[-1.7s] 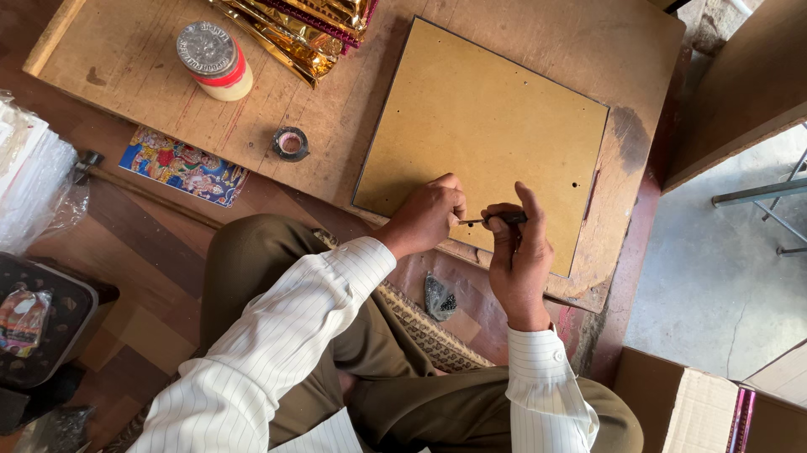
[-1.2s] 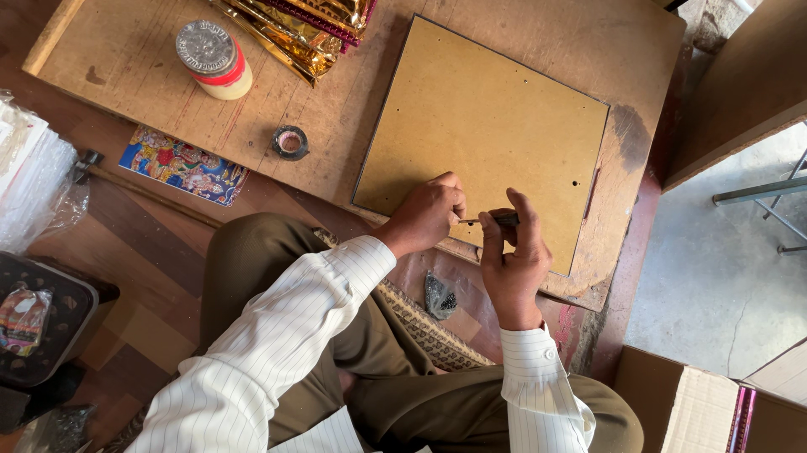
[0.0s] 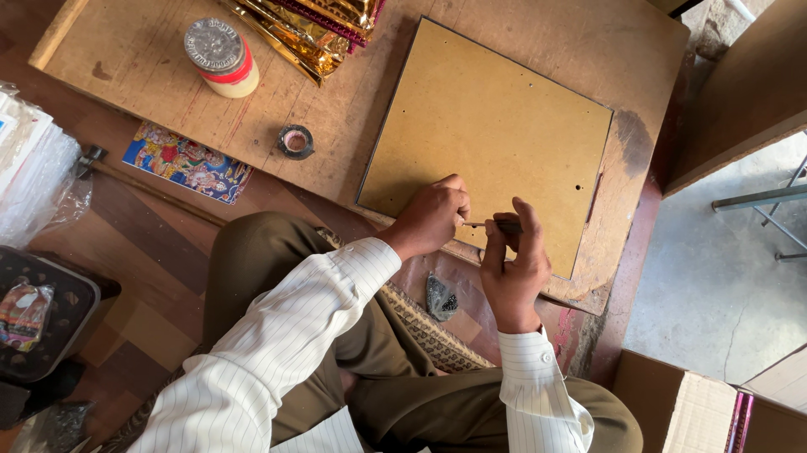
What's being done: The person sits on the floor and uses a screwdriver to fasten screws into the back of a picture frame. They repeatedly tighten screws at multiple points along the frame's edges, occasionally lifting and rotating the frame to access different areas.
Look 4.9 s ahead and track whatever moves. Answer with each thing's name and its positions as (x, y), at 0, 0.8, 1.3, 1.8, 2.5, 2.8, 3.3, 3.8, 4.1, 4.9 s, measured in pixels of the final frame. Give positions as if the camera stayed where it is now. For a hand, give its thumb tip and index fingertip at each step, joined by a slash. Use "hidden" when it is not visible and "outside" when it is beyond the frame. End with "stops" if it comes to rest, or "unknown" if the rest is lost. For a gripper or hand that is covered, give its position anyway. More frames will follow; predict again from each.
black-handled screwdriver: (501, 224) (501, 222) (504, 226) (511, 222) (514, 212) (510, 208) (517, 210) (512, 206) (499, 208) (507, 205)
left hand: (458, 219)/(458, 220) (454, 219)/(461, 221) (456, 216)/(463, 221) (466, 221)/(479, 219) (486, 215)/(494, 209) (488, 219)/(494, 208) (494, 218)/(493, 216) (492, 217)/(492, 209) (493, 219)/(486, 216) (493, 217)/(491, 209)
right hand: (494, 221)/(520, 196) (500, 225)/(519, 203) (488, 219)/(530, 194) (493, 210)/(514, 218) (495, 200)/(514, 206) (495, 198)/(514, 195) (504, 193)/(520, 205) (498, 191)/(515, 195) (503, 201)/(506, 186) (515, 202)/(520, 194)

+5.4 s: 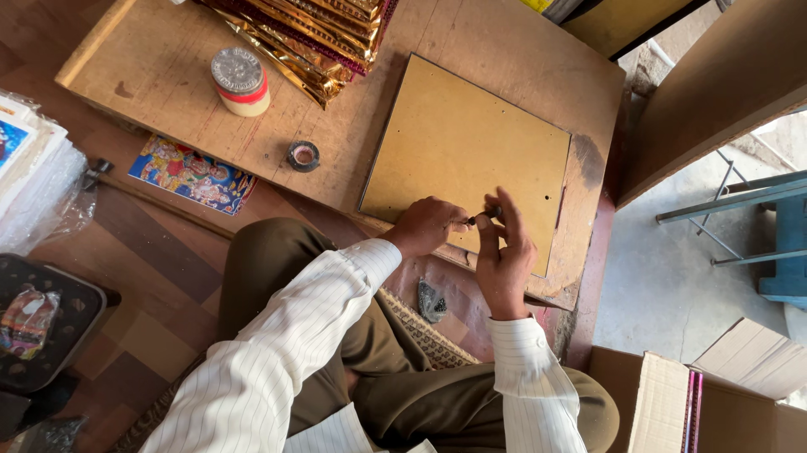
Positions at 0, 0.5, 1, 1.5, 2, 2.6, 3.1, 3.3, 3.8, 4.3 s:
picture frame with tan backing board: (468, 161) (468, 161) (468, 161) (468, 161) (468, 161) (463, 165) (441, 165) (439, 164) (437, 165) (435, 157)
black-handled screwdriver: (485, 215) (485, 218) (489, 219) (486, 221) (504, 221) (469, 293) (470, 332) (471, 347) (462, 352) (458, 318)
left hand: (470, 228)/(469, 224) (465, 234)/(464, 227) (470, 230)/(471, 222) (472, 232)/(470, 225) (473, 225)/(477, 213) (391, 158)/(368, 138) (411, 257)/(405, 264) (433, 272)/(430, 278) (425, 270)/(425, 274) (408, 262)/(404, 272)
right hand: (483, 219)/(498, 196) (481, 216)/(490, 212) (481, 213)/(493, 212) (487, 222)/(494, 216) (514, 222)/(523, 212) (474, 256)/(470, 255) (465, 297)/(465, 296) (422, 313)/(424, 311) (414, 317)/(414, 312) (437, 316)/(434, 309)

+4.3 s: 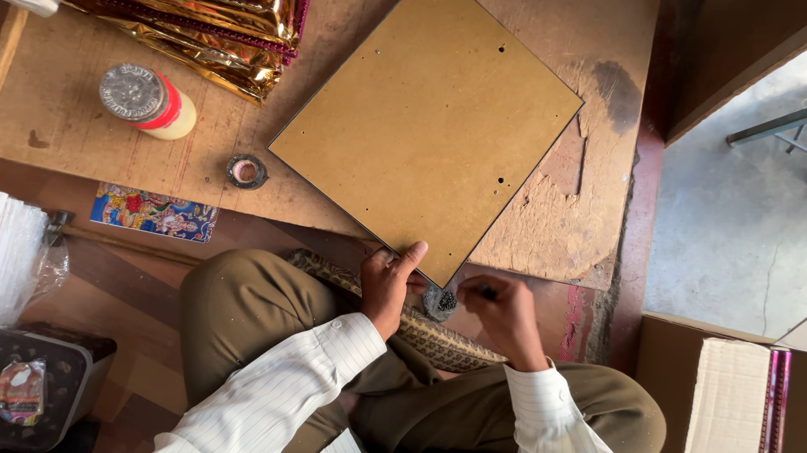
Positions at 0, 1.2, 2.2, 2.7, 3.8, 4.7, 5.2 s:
picture frame with tan backing board: (427, 126) (429, 124) (420, 111) stops
black-handled screwdriver: (487, 293) (487, 266) (467, 260) (468, 258) stops
left hand: (420, 245)/(420, 254) (446, 271)/(432, 291) (428, 239)/(426, 241) (426, 234)/(424, 239) (428, 240)/(426, 245) (418, 234)/(413, 238) (422, 232)/(416, 234)
right hand: (463, 294)/(460, 286) (464, 256)/(467, 248) (446, 248)/(440, 246) (447, 247)/(440, 245) (440, 244)/(439, 248) stops

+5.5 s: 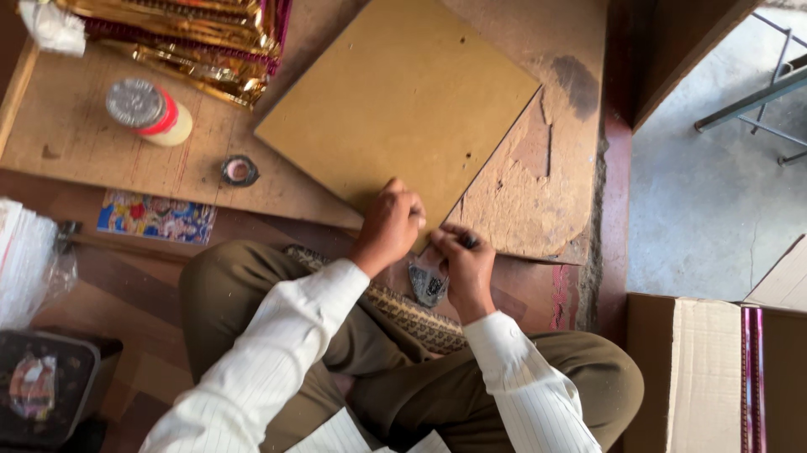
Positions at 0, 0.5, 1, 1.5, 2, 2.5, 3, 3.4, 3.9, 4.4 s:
black-handled screwdriver: (467, 240) (504, 221) (479, 206) (479, 203) (478, 198) (484, 193) (472, 182) stops
left hand: (421, 219)/(418, 219) (431, 204)/(430, 206) (439, 205)/(439, 209) (442, 206)/(441, 209) (439, 205)/(439, 209) (437, 205)/(440, 208) (454, 204)/(453, 200) stops
right hand: (439, 232)/(440, 229) (505, 218)/(527, 190) (479, 207)/(486, 186) (483, 205)/(489, 182) (480, 201)/(490, 178) (476, 194)/(500, 167) (471, 181)/(473, 151) (465, 185)/(478, 150) (458, 191)/(480, 154) (466, 188)/(481, 160)

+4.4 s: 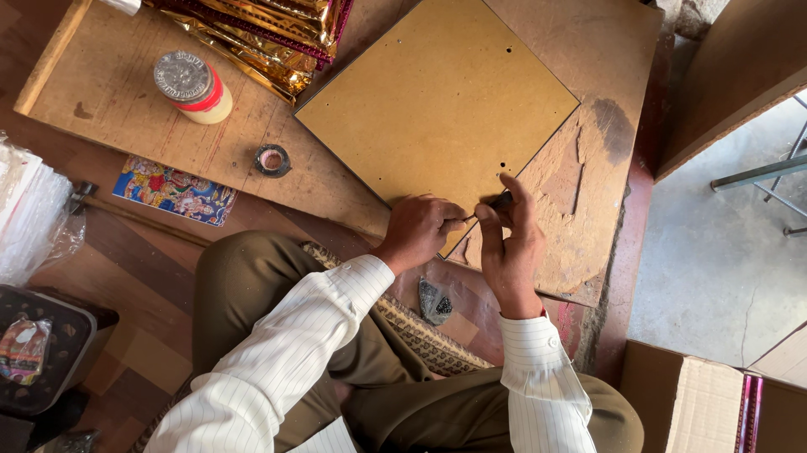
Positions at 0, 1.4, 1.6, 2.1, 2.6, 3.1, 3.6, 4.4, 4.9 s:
left hand: (465, 222)/(465, 218) (440, 219)/(460, 219) (447, 219)/(460, 221) (449, 219)/(460, 216) (444, 220)/(449, 222) (452, 224)/(454, 225) (450, 221)/(453, 224) (444, 223)/(453, 225) (436, 223)/(450, 226)
right hand: (484, 208)/(504, 183) (479, 208)/(499, 193) (482, 210)/(498, 186) (485, 210)/(500, 190) (489, 211)/(504, 193) (482, 212)/(504, 201) (482, 213)/(505, 205) (484, 215)/(502, 184) (492, 212)/(506, 191)

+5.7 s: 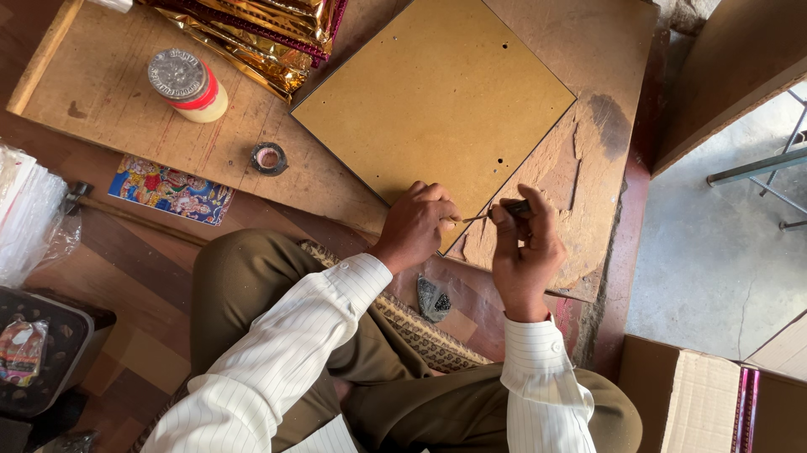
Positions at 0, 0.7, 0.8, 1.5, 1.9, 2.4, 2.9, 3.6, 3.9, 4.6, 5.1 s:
black-handled screwdriver: (502, 210) (495, 212) (495, 212) (492, 209) stops
left hand: (450, 222)/(453, 222) (448, 222)/(449, 221) (447, 221)/(448, 222) (435, 216)/(439, 219) (445, 224)/(445, 223) (442, 221)/(443, 221) (441, 221)/(446, 223) (439, 221)/(447, 223) (440, 221)/(448, 223) (442, 220)/(451, 221) (460, 221)/(460, 215)
right hand: (501, 210)/(519, 189) (489, 213)/(507, 193) (489, 212)/(507, 192) (486, 211)/(504, 189) (486, 210)/(505, 190) (485, 212)/(504, 192) (489, 219)/(501, 188) (482, 214)/(505, 190) (487, 215)/(509, 183) (477, 215)/(503, 193) (477, 210)/(496, 193)

